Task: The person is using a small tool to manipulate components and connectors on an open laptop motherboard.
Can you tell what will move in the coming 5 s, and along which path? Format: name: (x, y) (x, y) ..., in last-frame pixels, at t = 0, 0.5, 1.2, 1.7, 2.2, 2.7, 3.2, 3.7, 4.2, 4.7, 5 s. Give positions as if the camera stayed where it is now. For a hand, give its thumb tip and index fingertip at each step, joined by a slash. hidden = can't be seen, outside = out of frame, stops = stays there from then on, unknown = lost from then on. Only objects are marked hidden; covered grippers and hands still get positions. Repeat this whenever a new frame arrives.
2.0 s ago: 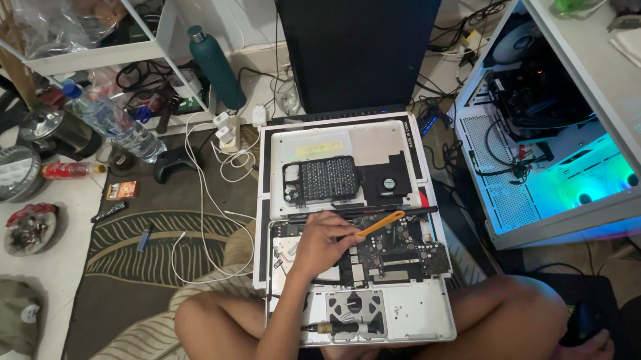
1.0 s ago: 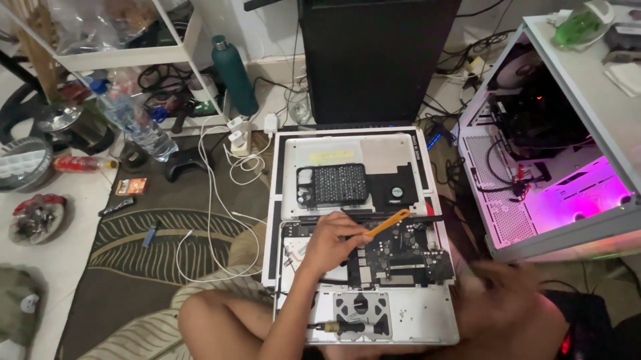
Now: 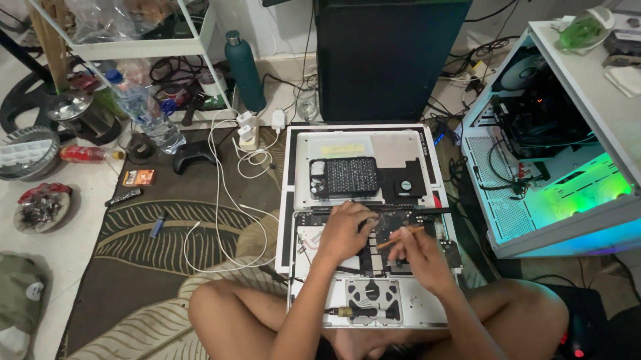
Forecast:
small orange-handled brush: (401, 237) (401, 233) (401, 233) (403, 230) (404, 232) (403, 234) (402, 231) (397, 223) (402, 221) (405, 222) (402, 217)
right hand: (405, 228)/(389, 238) (406, 229)/(390, 234) (405, 229)/(390, 234) (409, 227)/(392, 235) (408, 227)/(391, 237) (410, 226)/(397, 237) (407, 220)/(394, 231) (399, 215)/(391, 229) (404, 216)/(395, 234) (404, 217)/(394, 229) (400, 216)/(390, 222)

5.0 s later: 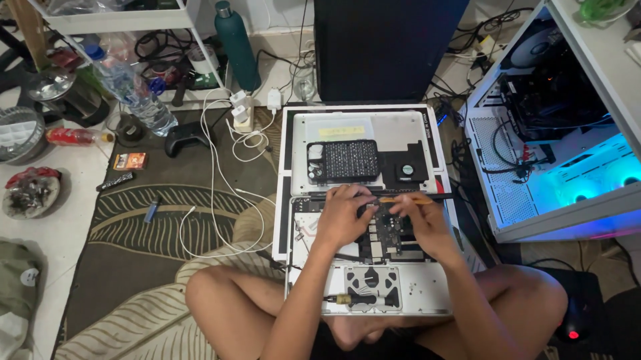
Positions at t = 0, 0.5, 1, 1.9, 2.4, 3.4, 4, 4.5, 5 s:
small orange-handled brush: (406, 201) (413, 200) (422, 201) (446, 204) (457, 200) (470, 200) (433, 210) (400, 225) (402, 227)
right hand: (403, 200)/(392, 206) (412, 194)/(400, 206) (420, 197)/(407, 210) (442, 196)/(430, 206) (457, 195)/(444, 204) (472, 195)/(457, 201) (429, 205)/(420, 219) (397, 219)/(392, 238) (399, 222)/(392, 238)

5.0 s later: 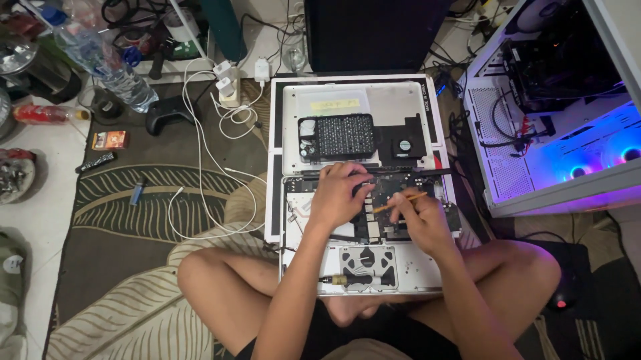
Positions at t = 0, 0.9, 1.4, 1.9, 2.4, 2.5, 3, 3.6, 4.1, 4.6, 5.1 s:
small orange-handled brush: (400, 202) (418, 202) (422, 198) (435, 187) (414, 199) (405, 207) (402, 215) (406, 216) (410, 211) (425, 207) (437, 207)
right hand: (396, 197)/(389, 213) (418, 192)/(413, 214) (424, 188)/(415, 202) (434, 182)/(422, 194) (415, 193)/(406, 210) (404, 200)/(399, 221) (399, 212)/(402, 239) (403, 213)/(402, 235) (405, 211)/(401, 230) (421, 204)/(416, 226) (433, 197)/(426, 218)

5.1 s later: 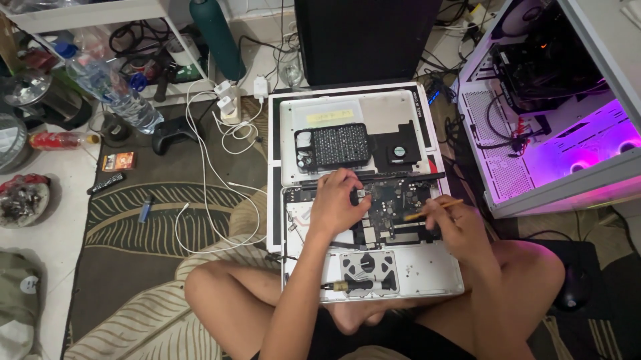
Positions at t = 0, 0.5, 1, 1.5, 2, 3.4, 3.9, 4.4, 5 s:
small orange-handled brush: (433, 210) (437, 208) (444, 205) (448, 205) (458, 205) (488, 215) (468, 206) (432, 207) (518, 175)
right hand: (429, 200)/(423, 222) (436, 199)/(430, 224) (442, 198)/(434, 217) (444, 196)/(436, 220) (458, 198)/(449, 223) (493, 204)/(479, 213) (468, 197)/(459, 217) (428, 205)/(424, 228) (534, 176)/(522, 177)

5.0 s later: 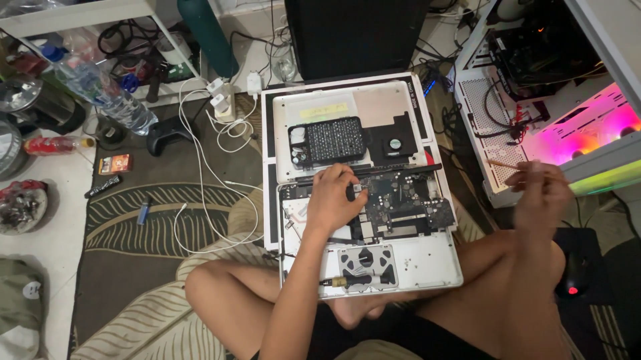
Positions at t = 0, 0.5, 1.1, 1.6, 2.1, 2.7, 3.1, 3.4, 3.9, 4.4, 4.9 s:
small orange-handled brush: (517, 167) (490, 194) (475, 204) stops
right hand: (533, 168)/(520, 169) (486, 188)/(483, 200) (469, 205)/(469, 215) stops

